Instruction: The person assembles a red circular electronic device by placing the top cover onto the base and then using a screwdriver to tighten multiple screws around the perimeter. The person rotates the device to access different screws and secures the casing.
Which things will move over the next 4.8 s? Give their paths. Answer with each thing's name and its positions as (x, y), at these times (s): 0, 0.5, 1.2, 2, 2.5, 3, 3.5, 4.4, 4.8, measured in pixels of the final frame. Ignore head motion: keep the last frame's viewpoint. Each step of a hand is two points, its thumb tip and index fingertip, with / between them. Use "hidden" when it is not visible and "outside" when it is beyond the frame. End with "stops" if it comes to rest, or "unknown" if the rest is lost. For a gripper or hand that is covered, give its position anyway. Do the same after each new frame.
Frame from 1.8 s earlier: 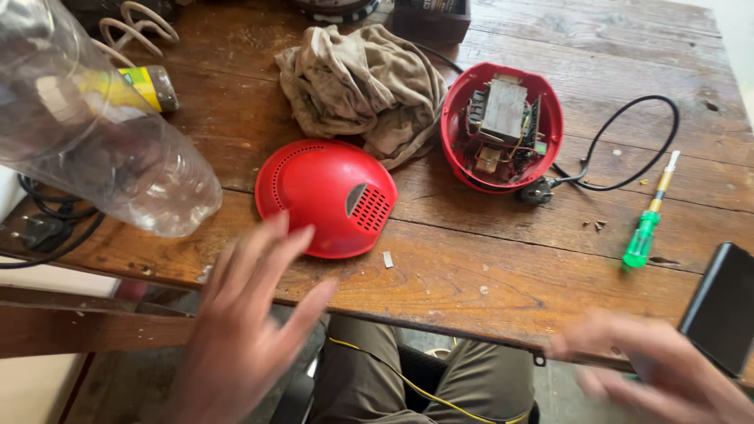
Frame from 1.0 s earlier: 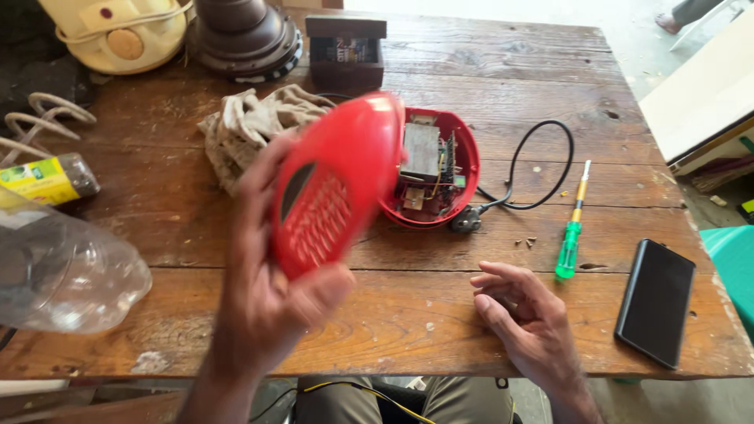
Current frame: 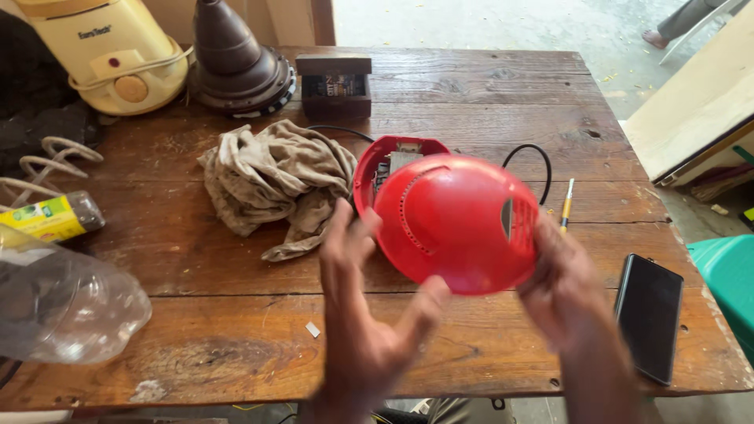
red domed top cover: (457, 224) (409, 178) (406, 183) (405, 182) (404, 181) (406, 180) (406, 182) (415, 184) (426, 181)
red round device base: (391, 163) (391, 163) hidden hidden hidden hidden hidden hidden (392, 222)
left hand: (455, 293)/(379, 207) (455, 263)/(366, 212) (385, 207)/(338, 183) (377, 180)/(352, 158) (377, 179)/(352, 158) (359, 177)/(351, 157) (354, 177)/(352, 158) (383, 183)/(370, 172) (383, 178)/(389, 159)
right hand: (552, 227)/(522, 215) (412, 109)/(409, 113) (428, 104)/(421, 108) (435, 138)/(428, 123) (432, 136)/(431, 120) (432, 135)/(430, 117) (432, 140)/(430, 120) (443, 141)/(436, 132) (463, 137)/(438, 118)

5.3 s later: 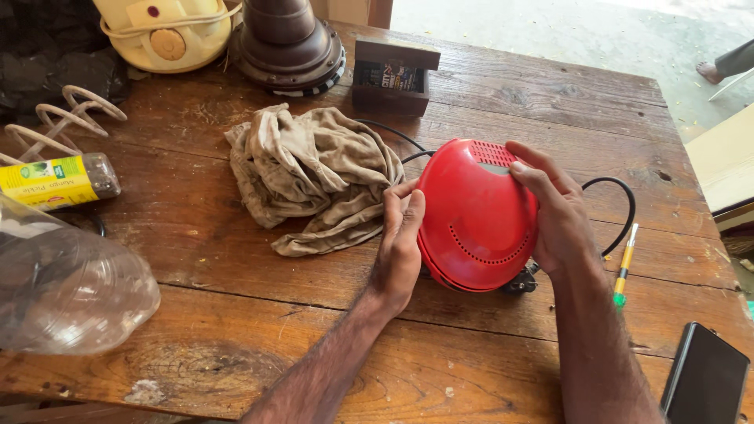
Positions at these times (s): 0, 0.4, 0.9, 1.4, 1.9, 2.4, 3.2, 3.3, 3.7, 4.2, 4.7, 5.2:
red domed top cover: (477, 214) (474, 215) (468, 230) (468, 227) (468, 228) (466, 231) (466, 231) (466, 232) (466, 232) (468, 234) (468, 238) (446, 278)
left hand: (416, 195)/(426, 184) (418, 196)/(424, 168) (420, 203)/(407, 175) (426, 205)/(418, 171) (443, 207)/(421, 171) (443, 201)/(424, 163) (467, 181)/(445, 157) (469, 181)/(447, 160) (483, 194)/(439, 160) (491, 204)/(429, 157) (495, 213)/(438, 159) (474, 266)/(448, 194)
right hand: (522, 167)/(511, 145) (520, 165)/(506, 148) (503, 176)/(492, 162) (501, 171)/(490, 160) (502, 172)/(491, 160) (498, 176)/(486, 159) (502, 180)/(484, 172) (501, 179)/(483, 170) (505, 181)/(486, 163) (528, 162)/(497, 170) (520, 168)/(496, 180) (515, 319)/(529, 270)

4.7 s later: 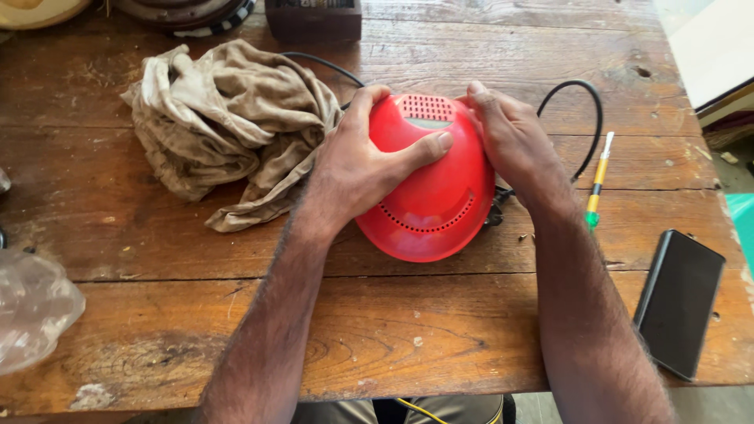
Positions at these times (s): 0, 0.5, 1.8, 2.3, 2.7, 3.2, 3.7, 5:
red domed top cover: (424, 177) (400, 225) (341, 201) hidden hidden hidden hidden hidden
red round device base: hidden hidden (377, 237) (377, 237) (368, 244) (356, 252) (352, 256) (358, 247)
black power cord with plug: (495, 212) (495, 212) (495, 212) (495, 212) (495, 212) (495, 212) (495, 212) (529, 116)
left hand: (444, 144)/(380, 89) (423, 209)/(395, 130) (299, 337)/(304, 209) (281, 300)/(343, 248) (316, 305)/(334, 294) (343, 296)/(275, 228) (340, 297)/(273, 234) (340, 291)/(277, 229)
right hand: (472, 86)/(450, 105) (480, 255)/(491, 201) (451, 233)/(423, 149) (374, 152)/(363, 154) (347, 165)/(354, 172) (578, 86)/(582, 59) (553, 284)/(559, 245) (493, 142)/(506, 96)

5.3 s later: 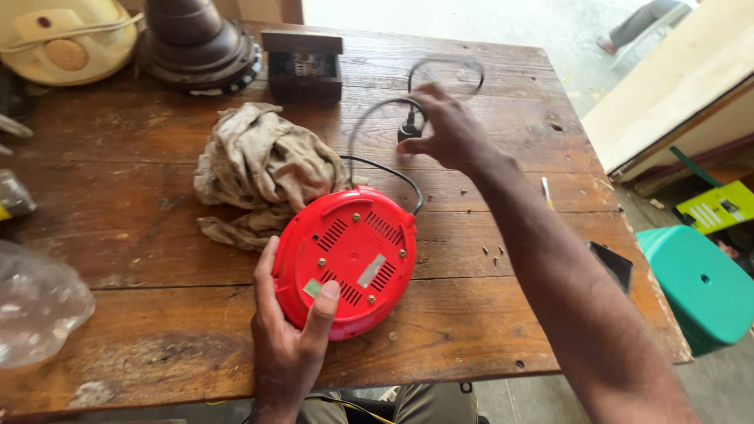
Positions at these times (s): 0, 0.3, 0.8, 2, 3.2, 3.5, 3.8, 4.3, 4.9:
green and yellow screwdriver: (548, 196) (548, 196) (548, 196) (548, 196) (643, 241) outside (630, 422) (480, 396) (393, 402)
small metal screw: (463, 192) (461, 190) (461, 212) (395, 300) hidden hidden hidden hidden hidden
left hand: (329, 285)/(275, 238) (329, 283)/(275, 239) (333, 288)/(276, 241) (333, 289)/(275, 240) (326, 299)/(255, 256) (525, 422)/(541, 395) outside (293, 388)/(309, 370) (315, 391)/(321, 374)
right hand: (402, 152)/(405, 111) (465, 183)/(465, 178) (462, 196)/(462, 195) (412, 301)/(408, 290) (647, 252)/(670, 234) (665, 405)/(669, 369) (653, 393)/(667, 367) (532, 408)/(550, 387) outside/(512, 399)

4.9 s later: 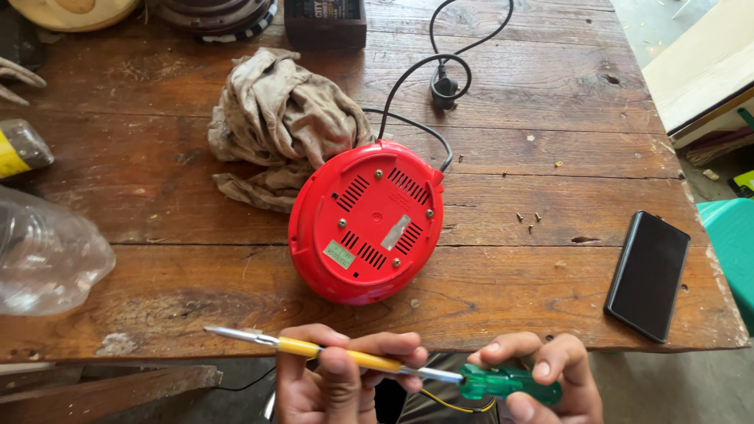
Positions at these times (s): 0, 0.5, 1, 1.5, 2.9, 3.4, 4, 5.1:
green and yellow screwdriver: (412, 370) (411, 373) (428, 368) (632, 316) (559, 290) (543, 258) (515, 251) (487, 283)
left hand: (331, 355)/(338, 337) (390, 371)/(388, 351) (415, 355)/(412, 346) (438, 303)/(413, 229) (427, 260)/(413, 223) (428, 261)/(412, 222) (430, 264)/(410, 225) (416, 259)/(409, 215)
right hand: (514, 399)/(541, 374) (523, 393)/(522, 367) (510, 397)/(513, 361) (672, 328)/(672, 308) (573, 298)/(674, 259) (608, 296)/(656, 231) (591, 261)/(611, 202) (510, 283)/(551, 238)

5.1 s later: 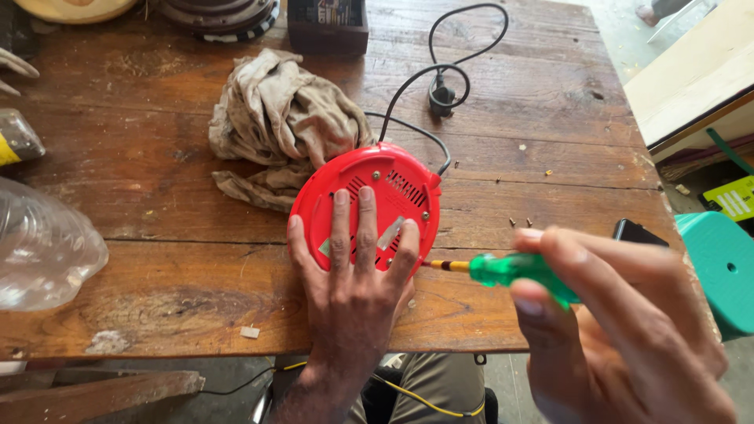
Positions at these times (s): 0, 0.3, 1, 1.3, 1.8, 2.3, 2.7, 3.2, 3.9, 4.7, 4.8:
green and yellow screwdriver: (495, 270) (489, 277) (500, 255) (499, 257) (494, 267) (498, 247) (502, 236) (500, 254) (505, 239) outside (650, 224)
left hand: (410, 260)/(406, 217) (409, 263)/(405, 218) (411, 265)/(404, 218) (413, 275)/(405, 216) (411, 276)/(404, 217) (412, 278)/(405, 216) (412, 278)/(401, 216) (410, 281)/(405, 216) (410, 280)/(404, 216) (397, 295)/(403, 218) (383, 298)/(395, 226)
right hand: (508, 277)/(546, 234) (527, 298)/(554, 252) (530, 264)/(569, 219) (533, 254)/(570, 218) (512, 271)/(553, 220) (512, 255)/(553, 208) (502, 254)/(532, 191) (498, 232)/(534, 176) (529, 235)/(552, 186) (659, 195)/outside (612, 189)/(629, 180)

